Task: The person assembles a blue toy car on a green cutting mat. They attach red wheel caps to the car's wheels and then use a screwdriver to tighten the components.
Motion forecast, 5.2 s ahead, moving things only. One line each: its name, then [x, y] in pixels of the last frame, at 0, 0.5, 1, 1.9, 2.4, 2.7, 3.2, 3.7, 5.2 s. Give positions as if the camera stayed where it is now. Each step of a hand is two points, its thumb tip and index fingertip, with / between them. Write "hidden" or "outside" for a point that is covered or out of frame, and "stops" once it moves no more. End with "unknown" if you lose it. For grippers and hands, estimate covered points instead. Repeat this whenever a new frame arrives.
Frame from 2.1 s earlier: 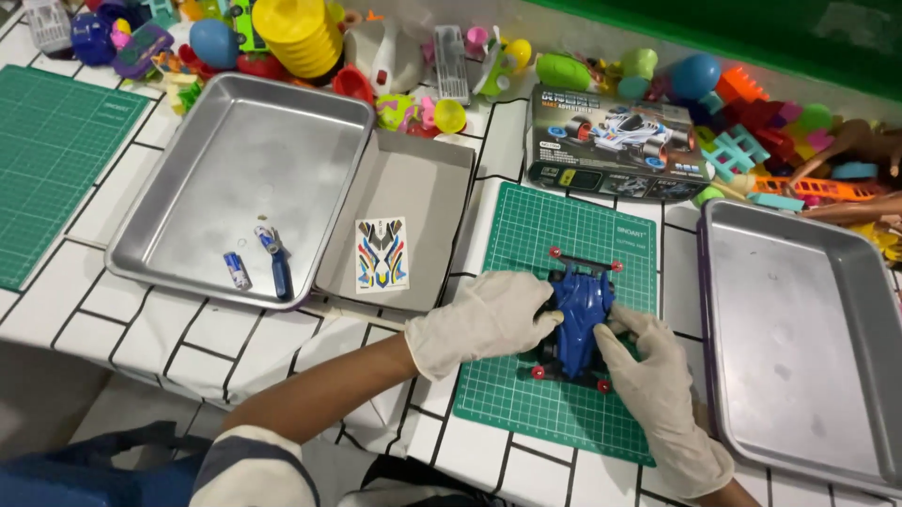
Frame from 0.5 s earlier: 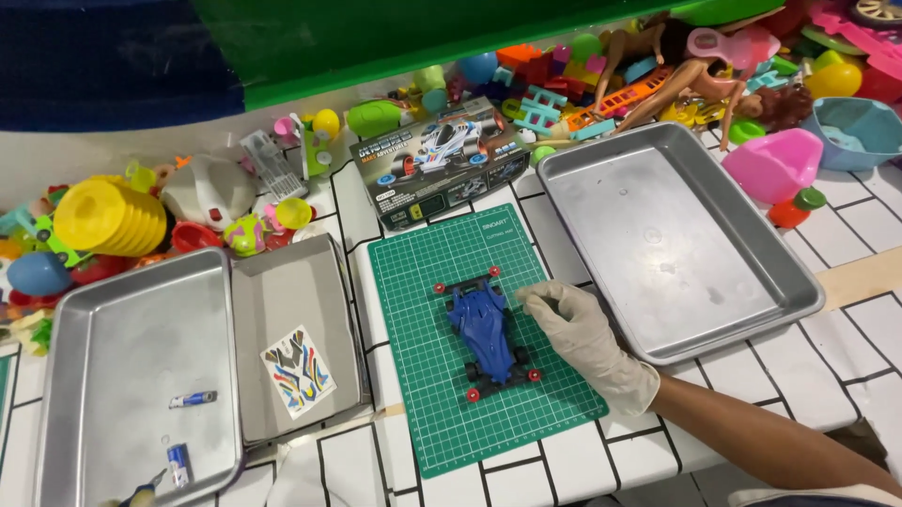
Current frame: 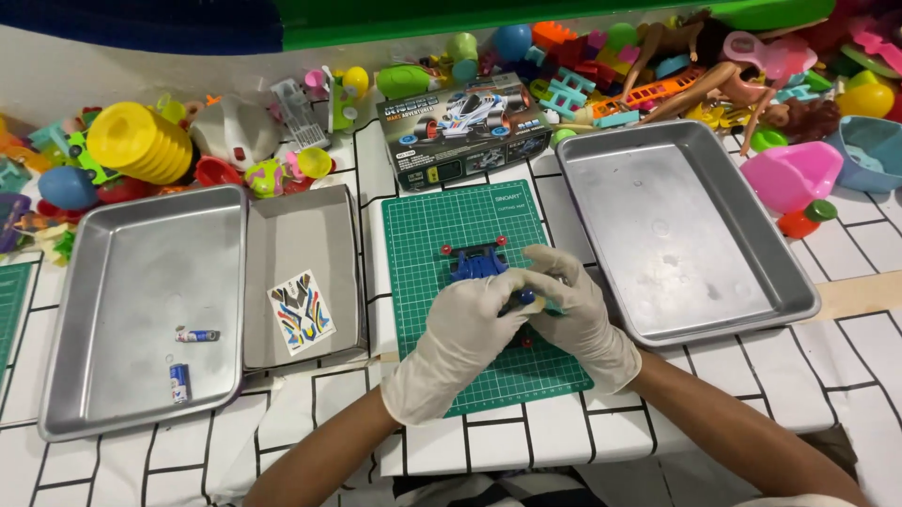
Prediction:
blue toy car: [482, 282] [486, 297] [481, 294] [479, 294] [479, 294] [480, 293] [480, 296] [485, 317] [488, 316]
blue-handled screwdriver: [524, 297] [561, 265] [548, 300] [540, 324] [529, 339] [528, 339] [543, 347] [524, 228] [526, 235]
left hand: [537, 307]/[523, 282] [491, 277]/[474, 255] [487, 290]/[462, 258] [484, 289]/[463, 260] [483, 290]/[463, 260] [484, 289]/[462, 260] [486, 294]/[466, 262] [493, 316]/[476, 280] [493, 316]/[476, 279]
right hand: [517, 293]/[516, 270] [538, 288]/[566, 232] [533, 316]/[565, 257] [530, 334]/[536, 296] [529, 344]/[531, 338] [534, 349]/[541, 343] [534, 348]/[543, 330] [530, 239]/[550, 192] [512, 244]/[537, 201]

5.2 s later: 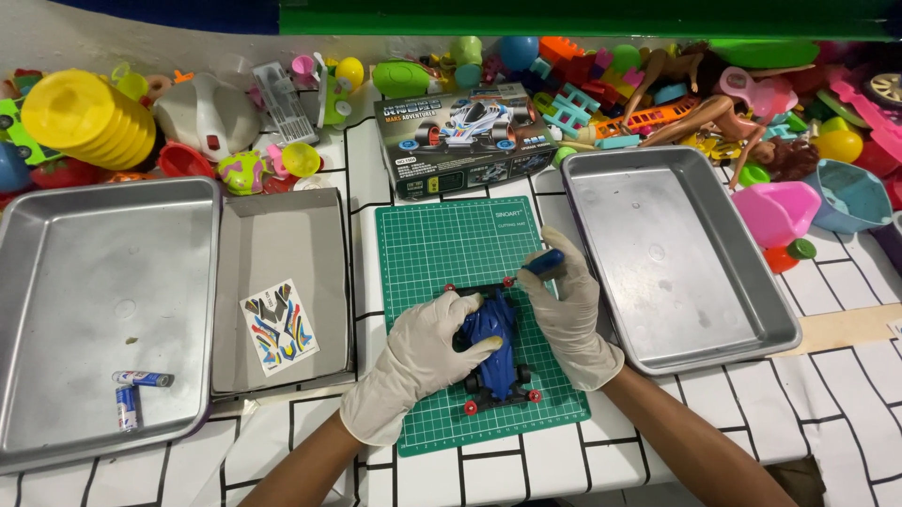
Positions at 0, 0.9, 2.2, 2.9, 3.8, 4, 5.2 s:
blue toy car: [490, 345] [469, 281] [468, 280] [481, 301] [502, 321] [498, 316] [471, 338]
blue-handled screwdriver: [540, 265] [559, 283] [532, 307] [574, 269] [578, 263] [579, 266] [534, 279]
left hand: [496, 345]/[479, 303] [466, 302]/[456, 262] [467, 298]/[458, 263] [465, 312]/[479, 281] [538, 314]/[469, 306] [525, 318]/[481, 304] [495, 366]/[464, 317]
right hand: [519, 269]/[550, 227] [539, 291]/[583, 243] [526, 302]/[542, 276] [576, 276]/[607, 241] [580, 270]/[608, 241] [584, 270]/[613, 243] [536, 284]/[558, 251]

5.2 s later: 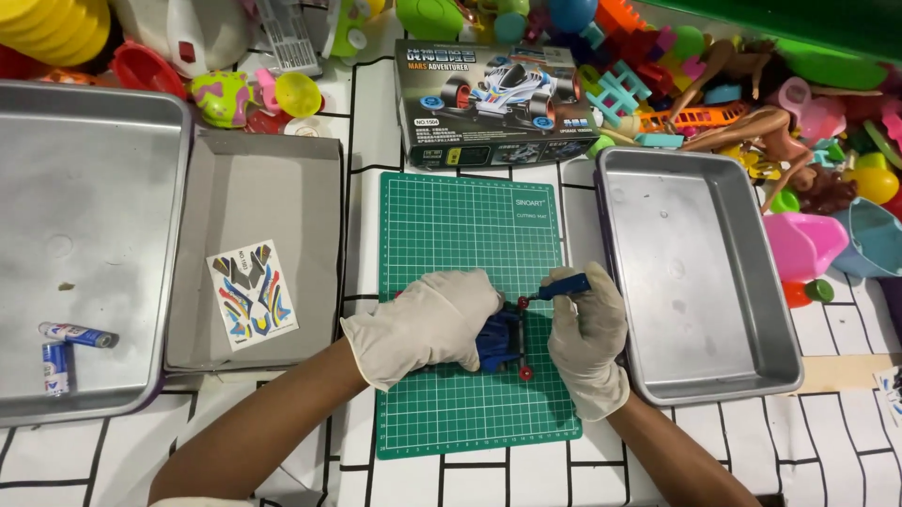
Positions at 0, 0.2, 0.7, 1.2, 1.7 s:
blue toy car: [476, 339] [478, 339] [480, 338] [480, 340] [478, 373]
blue-handled screwdriver: [560, 289] [558, 289] [556, 288] [577, 286] [540, 281]
left hand: [501, 377]/[469, 312] [500, 380]/[470, 311] [498, 381]/[473, 302] [490, 378]/[495, 289] [488, 412]/[468, 334]
right hand: [560, 293]/[594, 263] [562, 294]/[589, 264] [551, 293]/[581, 256] [564, 295]/[585, 266] [540, 296]/[546, 274]

